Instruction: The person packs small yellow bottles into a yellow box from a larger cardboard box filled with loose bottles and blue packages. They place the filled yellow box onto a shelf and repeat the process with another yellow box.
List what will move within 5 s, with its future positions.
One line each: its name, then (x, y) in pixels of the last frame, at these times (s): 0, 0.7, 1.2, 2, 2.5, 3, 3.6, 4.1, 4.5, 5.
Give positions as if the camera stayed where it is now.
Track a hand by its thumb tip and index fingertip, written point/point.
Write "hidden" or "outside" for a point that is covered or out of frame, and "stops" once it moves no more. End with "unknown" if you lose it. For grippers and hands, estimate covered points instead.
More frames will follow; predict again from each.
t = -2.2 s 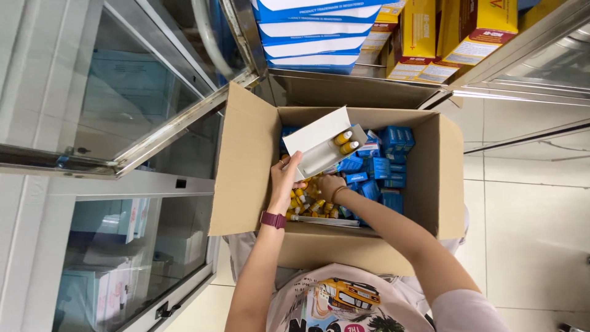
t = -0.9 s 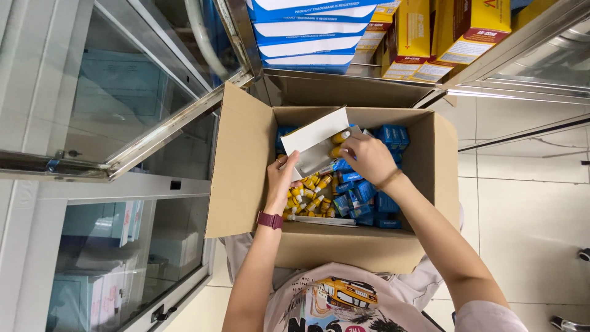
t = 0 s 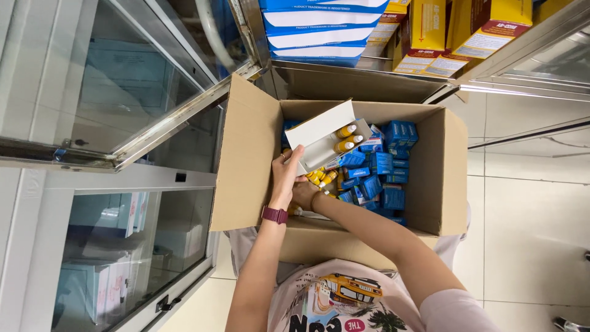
small yellow bottle with white cap: hidden hidden hidden hidden (336, 188) (340, 152) stops
small yellow bottle with white cap: hidden hidden hidden hidden hidden hidden hidden hidden (340, 187) (337, 142)
right hand: (294, 203)/(288, 197) (347, 143)/(348, 133) (337, 164)/(342, 161) (327, 188)/(328, 186) (344, 190)/(339, 181) (344, 152)/(348, 147) (336, 193)/(336, 191) (330, 186)/(331, 181) (339, 197)/(331, 185) (340, 144)/(339, 139)

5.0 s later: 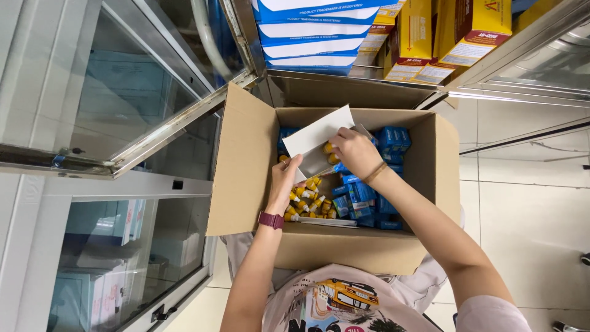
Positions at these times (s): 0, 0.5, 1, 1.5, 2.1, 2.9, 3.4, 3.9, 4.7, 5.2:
small yellow bottle with white cap: hidden hidden hidden (327, 154) (317, 150) (314, 152) (316, 150) (315, 151) (313, 157) (314, 159)
small yellow bottle with white cap: hidden hidden hidden hidden hidden hidden (332, 182) (322, 161) (320, 167) (322, 169)
right hand: (333, 149)/(332, 144) (322, 208)/(328, 206) (314, 189)/(314, 187) (330, 155)/(332, 149) (328, 216)/(331, 211) (296, 208)/(300, 198) (346, 179)/(345, 172) (324, 157)/(326, 153) (325, 210)/(316, 209) (328, 220)/(321, 212)

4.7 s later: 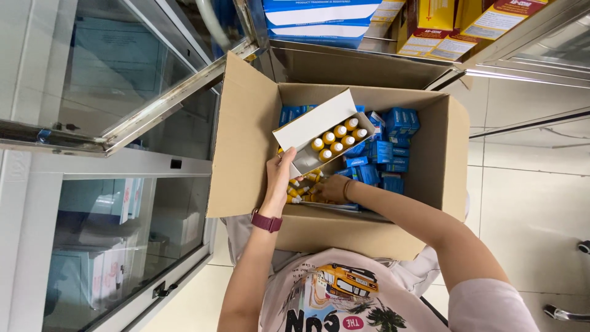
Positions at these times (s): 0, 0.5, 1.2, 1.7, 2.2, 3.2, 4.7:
small yellow bottle with white cap: hidden hidden hidden (333, 170) (308, 150) stops
right hand: (326, 198)/(317, 197) (329, 208)/(322, 200) (286, 180)/(288, 172) (340, 176)/(330, 163) (308, 152)/(312, 145) (318, 186)/(315, 176) (312, 195)/(314, 190)

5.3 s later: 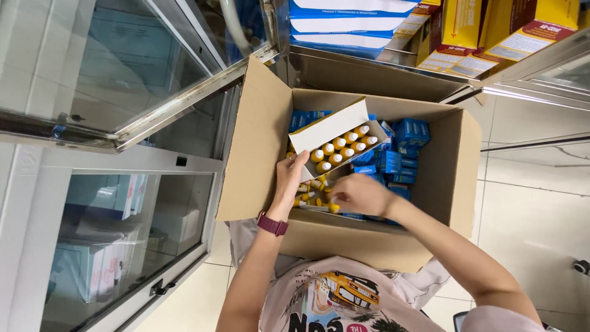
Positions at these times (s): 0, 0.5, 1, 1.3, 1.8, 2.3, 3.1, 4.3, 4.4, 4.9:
yellow carton with white interior: (336, 143) (339, 138) (335, 142) (339, 146) (339, 147) (337, 147) (337, 143) (471, 209) (474, 211) (480, 215)
small yellow bottle with white cap: (359, 147) (358, 147) (358, 147) (360, 152) (359, 154) (357, 153) hidden (470, 232) stops
small yellow bottle with white cap: (350, 136) (354, 140) (351, 137) (354, 142) (354, 144) (351, 143) (352, 143) (474, 218) stops
small yellow bottle with white cap: (347, 153) (347, 153) (347, 154) (348, 157) (347, 158) (345, 158) hidden (455, 225) stops
small yellow bottle with white cap: (339, 143) (339, 143) (339, 143) (341, 146) (341, 148) (339, 148) hidden (458, 211) (459, 213) (462, 212)
small yellow bottle with white cap: (328, 148) (328, 149) (327, 149) (329, 151) (329, 153) (327, 153) hidden (443, 204) (445, 206) (448, 205)
small yellow bottle with white cap: (335, 160) (334, 160) (334, 160) (336, 163) (335, 163) (333, 164) hidden (440, 218) stops
small yellow bottle with white cap: (317, 155) (317, 155) (316, 154) (317, 156) (318, 158) (316, 158) (317, 158) (429, 198) (431, 198) (434, 197)
small yellow bottle with white cap: (324, 167) (323, 167) (322, 167) (323, 168) (324, 170) (321, 170) hidden (425, 212) stops
small yellow bottle with white cap: (334, 206) (312, 166) (306, 161) (306, 162) (307, 164) (305, 163) (305, 163) (417, 192) (419, 192) hidden
small yellow bottle with white cap: hidden hidden hidden hidden hidden (335, 188) (332, 167) (413, 205) (415, 205) hidden
left hand: (304, 152)/(310, 157) (306, 154)/(312, 156) (302, 152)/(308, 160) (300, 152)/(306, 159) (301, 154)/(307, 159) (300, 153)/(307, 158) (300, 153)/(307, 157) (429, 179)/(419, 192) (430, 180)/(423, 190) (431, 199)/(432, 177)
right hand: (339, 202)/(334, 198) (320, 170)/(317, 164) (319, 187)/(333, 181) (326, 203)/(324, 197) (311, 209)/(304, 198) (338, 203)/(335, 194) (323, 179)/(325, 160) (502, 214)/(495, 197) (501, 215)/(495, 201) (506, 223)/(499, 212)

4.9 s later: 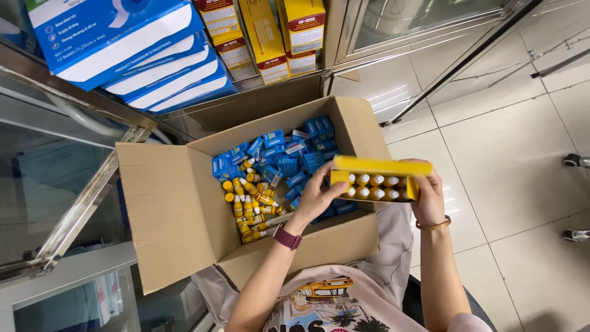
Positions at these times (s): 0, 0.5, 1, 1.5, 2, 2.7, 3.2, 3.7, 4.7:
yellow carton with white interior: (376, 180) (377, 184) (373, 186) (343, 185) (257, 40) (239, 12) stops
white wrapped tongue depressor packets: (273, 221) (273, 221) (273, 221) (273, 221) (273, 221) (304, 210) (303, 191) hidden outside
left hand: (342, 182)/(341, 162) (344, 195)/(338, 159) (340, 190)/(338, 167) (291, 167)/(303, 158) (262, 197)/(262, 189) (296, 218)/(295, 211) (292, 203)/(299, 194) outside outside
right hand: (416, 172)/(409, 164) (400, 203)/(398, 191) (395, 205)/(391, 196) (373, 202)/(373, 174) (276, 80)/(292, 55) (295, 115)/(298, 107) (312, 130)/(311, 127) outside outside

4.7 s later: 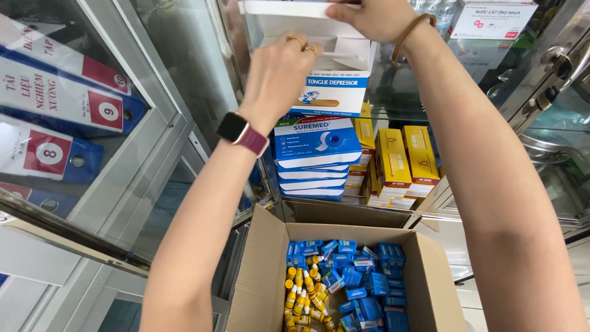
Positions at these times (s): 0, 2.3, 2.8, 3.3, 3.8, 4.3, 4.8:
white wrapped tongue depressor packet: hidden hidden (320, 178) hidden hidden hidden (321, 59)
blue and white tongue depressor box: (321, 78) hidden hidden (308, 73) (315, 72) (314, 79) (317, 79)
left hand: (300, 50)/(316, 44) (319, 218)/(319, 220) (324, 199)/(325, 175) (318, 13)/(317, 10) (304, 46)/(310, 41) (304, 59)/(309, 57) (304, 57)/(310, 53)
right hand: (330, 13)/(329, 8) (372, 68)/(365, 73) unknown

